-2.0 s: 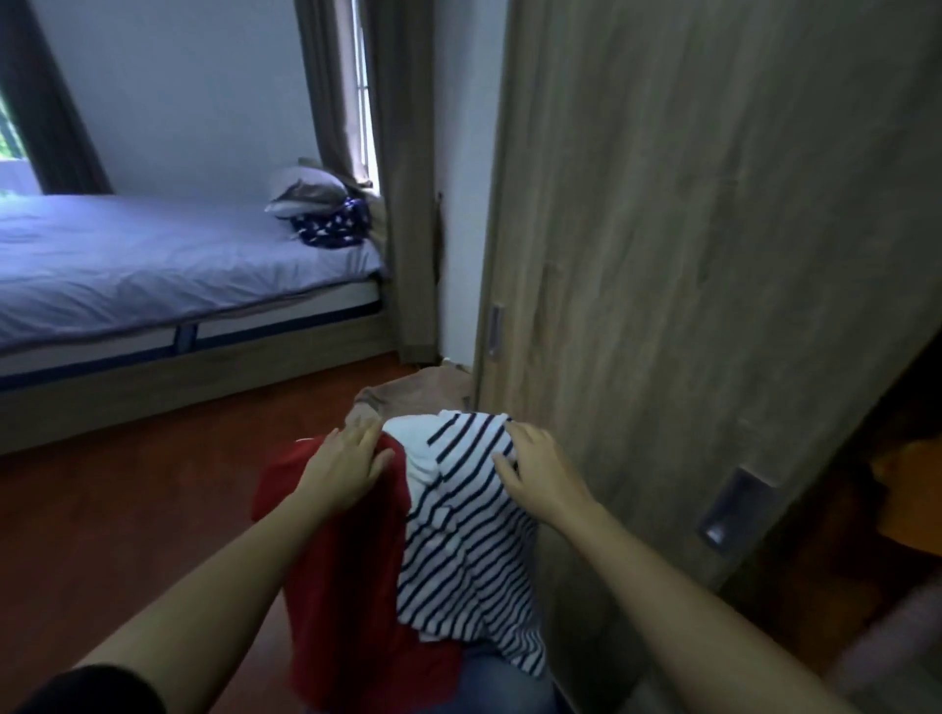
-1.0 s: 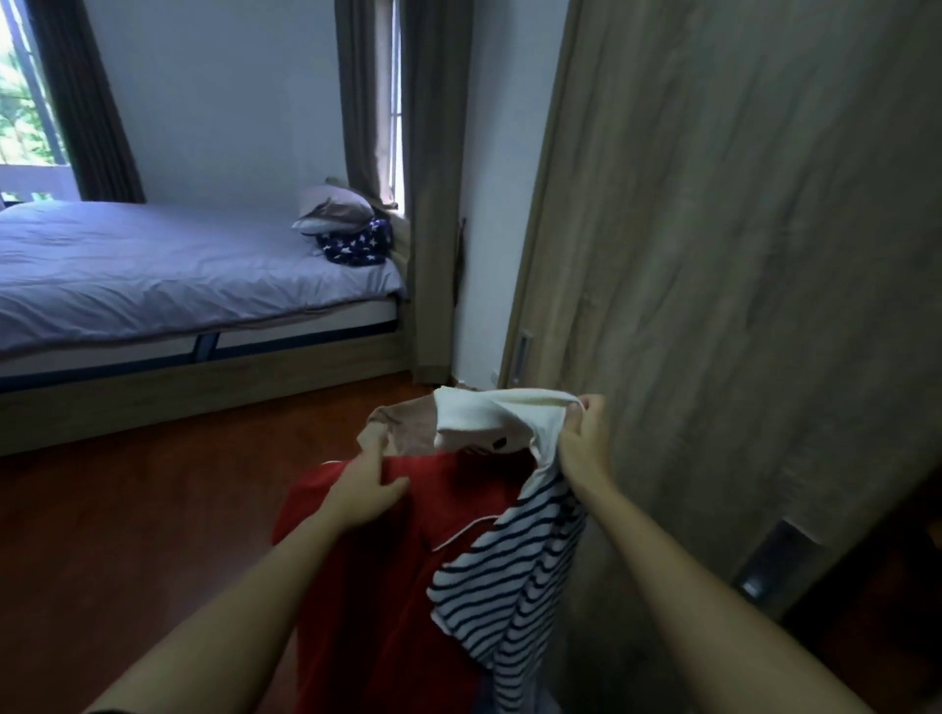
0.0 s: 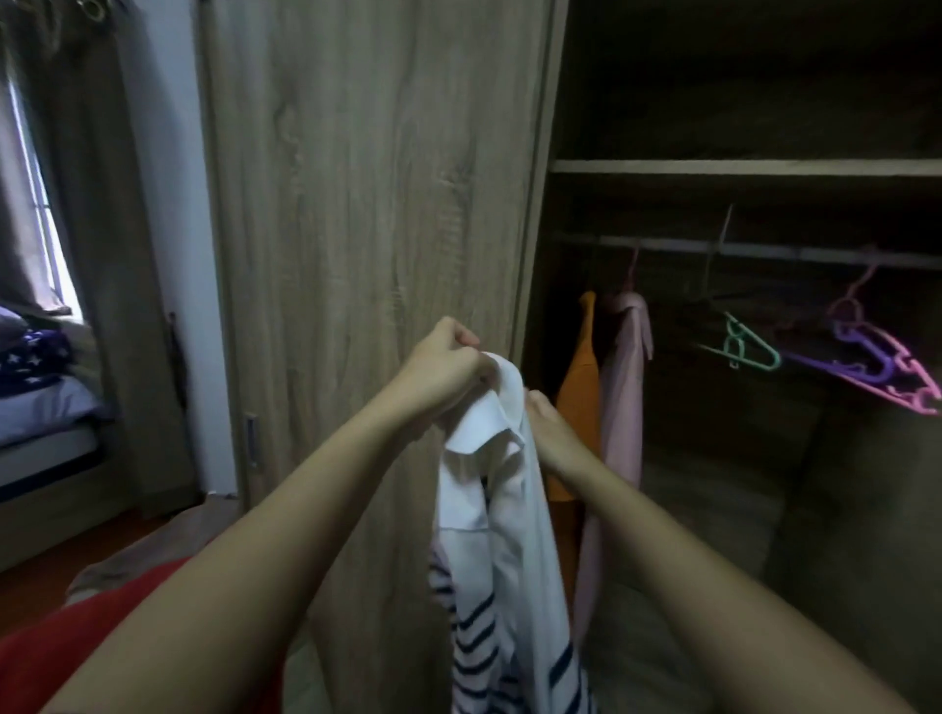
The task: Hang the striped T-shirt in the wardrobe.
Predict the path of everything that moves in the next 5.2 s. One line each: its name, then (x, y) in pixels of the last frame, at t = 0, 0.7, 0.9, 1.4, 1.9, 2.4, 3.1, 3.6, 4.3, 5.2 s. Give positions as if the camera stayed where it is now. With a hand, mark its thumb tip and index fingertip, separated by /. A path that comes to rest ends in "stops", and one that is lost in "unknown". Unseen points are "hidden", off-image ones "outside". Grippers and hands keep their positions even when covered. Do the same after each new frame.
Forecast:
white and navy striped shirt: (500, 567) (449, 548) (436, 570) (472, 609) (505, 587) (629, 593) (786, 546) (750, 547) (679, 562) (763, 648)
green plastic hanger: (736, 339) (736, 339) (736, 339) (736, 339) (736, 339) (736, 339) (725, 342) (714, 340) (563, 427) (629, 460)
left hand: (497, 373)/(484, 353) (433, 326)/(435, 312) (383, 439)/(404, 417) (355, 438)/(377, 439) (429, 420)/(447, 397) (590, 379)/(582, 392) (739, 306)/(694, 320) (725, 349)/(715, 326) (523, 431)/(536, 411) (607, 464)/(598, 426)
right hand: (522, 384)/(506, 406) (533, 474)/(522, 457) (573, 421)/(543, 424) (597, 473)/(583, 464) (664, 466)/(628, 450) (767, 426)/(707, 402) (852, 409)/(793, 389) (822, 430)/(771, 406) (747, 420)/(717, 393) (687, 410)/(708, 426)

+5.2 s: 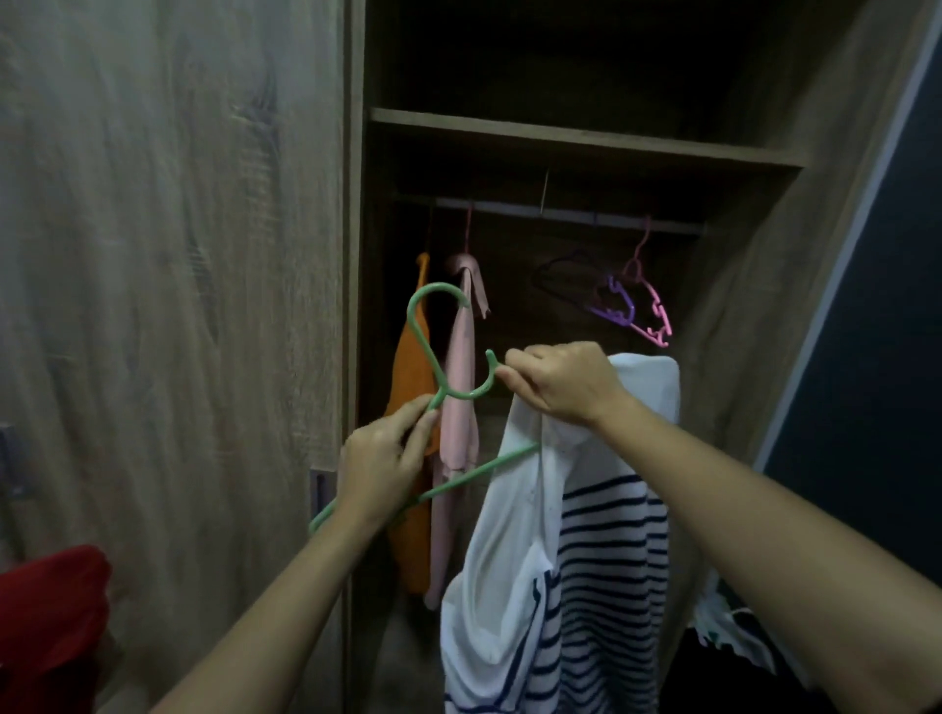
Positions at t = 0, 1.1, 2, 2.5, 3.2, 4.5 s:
white and navy striped shirt: (574, 552) (523, 603) (491, 581) (460, 560) (444, 542) (522, 362)
green plastic hanger: (456, 412) (501, 432) (494, 381) (471, 362) (481, 359) (530, 209)
left hand: (434, 419)/(426, 384) (427, 449)/(424, 416) (399, 399)/(388, 416) (356, 386)/(355, 377) (404, 391)/(374, 403) (549, 284)/(544, 262)
right hand: (501, 359)/(522, 372) (544, 412)/(567, 431) (587, 359)/(589, 368) (571, 381)/(584, 402) (517, 357)/(536, 353) (520, 243)/(514, 252)

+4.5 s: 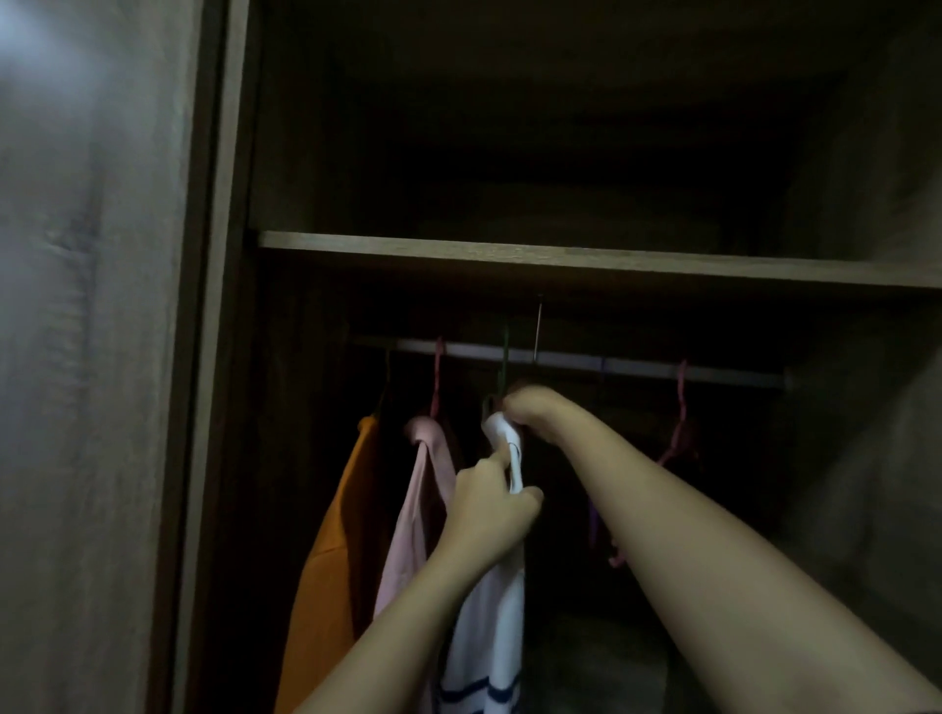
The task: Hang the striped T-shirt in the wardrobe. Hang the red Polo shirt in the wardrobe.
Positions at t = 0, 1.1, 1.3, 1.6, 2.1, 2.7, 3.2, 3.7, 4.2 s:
white and navy striped shirt: (493, 618) (454, 597) stops
left hand: (533, 482)/(527, 440) outside outside unknown
right hand: (500, 403)/(495, 414) outside outside outside outside outside outside outside outside

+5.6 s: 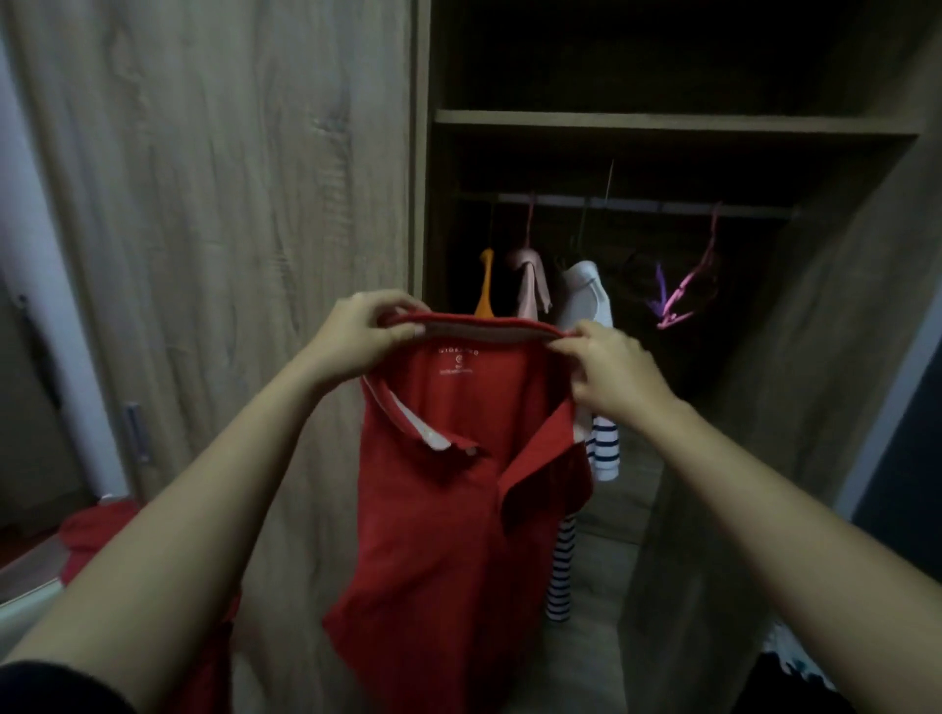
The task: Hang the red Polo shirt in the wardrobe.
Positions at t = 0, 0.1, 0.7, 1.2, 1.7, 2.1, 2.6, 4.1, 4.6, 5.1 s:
red polo shirt with white trim: (456, 515) (459, 561) (466, 548) (470, 528) (547, 488) (673, 454) (698, 424) (605, 541) (686, 520) (682, 535)
purple plastic hanger: (659, 290) (659, 290) (659, 290) (659, 290) (659, 290) (659, 290) (637, 294) (545, 390) (606, 320) (702, 390)
left hand: (421, 335)/(422, 327) (395, 395)/(404, 377) (359, 404)/(385, 380) (388, 368)/(408, 360) (479, 348)/(500, 352) (629, 269)/(624, 262) (645, 261)/(638, 267) (487, 405)/(486, 416) (577, 510)/(566, 454) (522, 473)/(556, 420)
right hand: (582, 368)/(545, 349) (573, 410)/(535, 397) (575, 384)/(556, 388) (601, 391)/(573, 382) (640, 352)/(622, 347) (682, 343)/(652, 342) (717, 349)/(681, 341) (586, 368)/(598, 365) (651, 291)/(670, 312) (759, 370)/(743, 378)

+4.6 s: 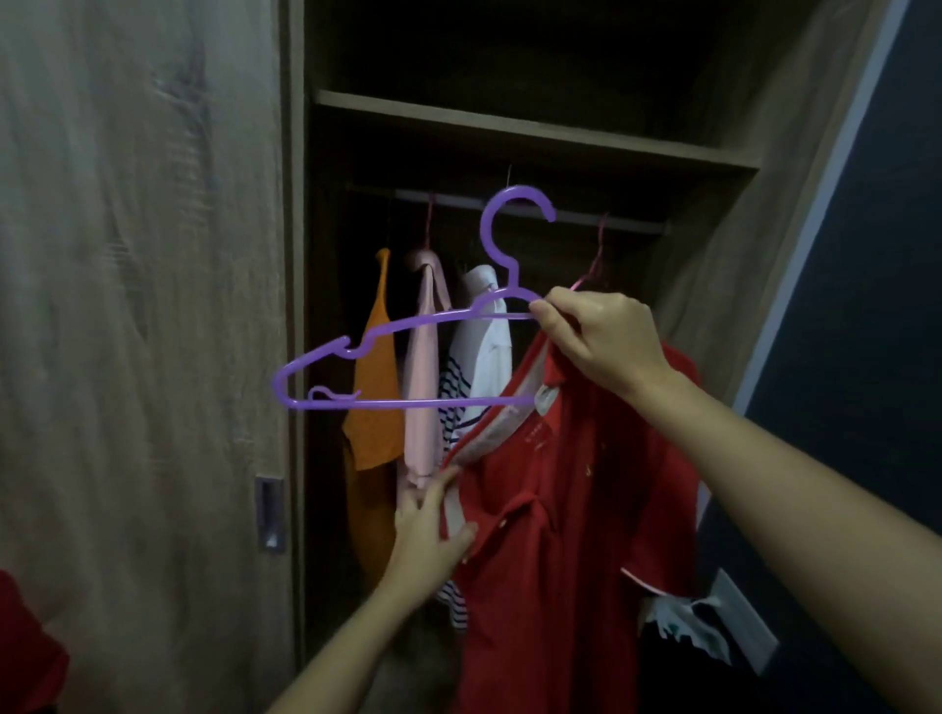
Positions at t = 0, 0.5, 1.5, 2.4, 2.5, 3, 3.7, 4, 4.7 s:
red polo shirt with white trim: (567, 537) (563, 553) (479, 511) (461, 478) (462, 481) (460, 504) (502, 489) (527, 451) (533, 379)
purple plastic hanger: (493, 331) (586, 399) (492, 345) (475, 308) (477, 306) (478, 336) (528, 336) (536, 311) (535, 213)
pink plastic hanger: (592, 268) (592, 268) (592, 268) (592, 268) (592, 268) (592, 268) (592, 268) (580, 283) (606, 297)
left hand: (471, 526)/(460, 467) (411, 493)/(448, 434) (389, 354)/(382, 350) (352, 333)/(359, 320) (355, 333)/(362, 318) (417, 368)/(406, 365) (513, 370)/(501, 365) (533, 348)/(521, 342) (554, 243)/(538, 241)
right hand: (535, 303)/(555, 323) (634, 380)/(622, 386) (560, 343)/(553, 339) (559, 336)/(553, 315) (559, 335)/(553, 334) (551, 344)/(542, 341) (575, 309)/(591, 304) (559, 280)/(597, 277) (609, 295)/(605, 290)

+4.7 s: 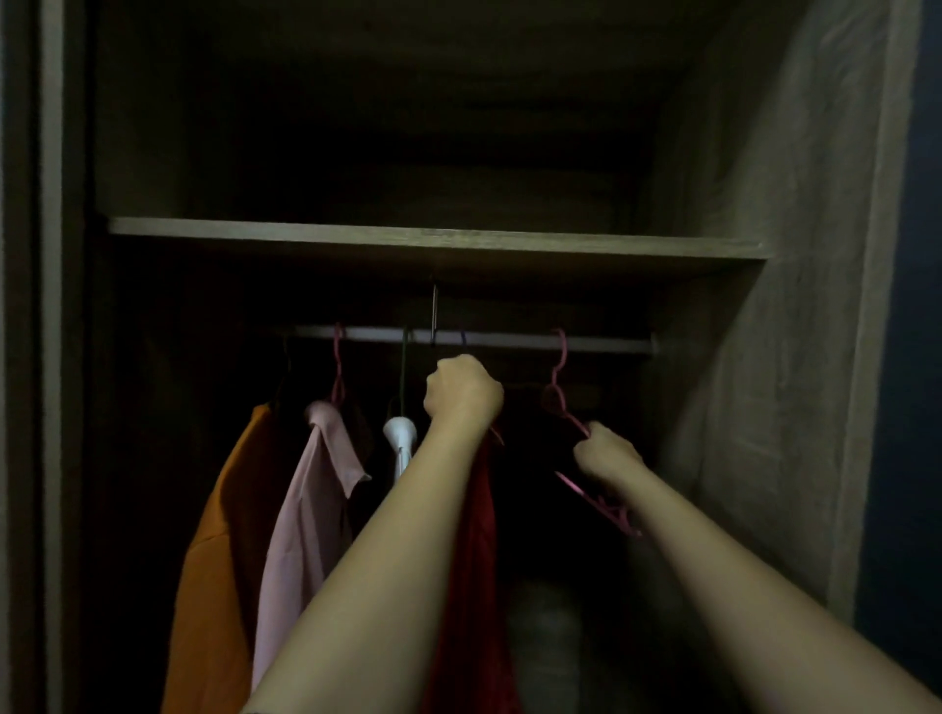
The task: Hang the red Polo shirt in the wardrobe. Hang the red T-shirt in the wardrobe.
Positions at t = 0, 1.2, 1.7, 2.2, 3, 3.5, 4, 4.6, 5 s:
white and navy striped shirt: (400, 449) (391, 578) (291, 676) stops
red polo shirt with white trim: (471, 604) (474, 612) (411, 631) stops
left hand: (488, 383)/(469, 379) (384, 655)/(384, 628) (340, 694)/(319, 637) outside unknown
right hand: (584, 446)/(582, 436) (504, 634)/(500, 573) (438, 660)/(480, 580) outside unknown

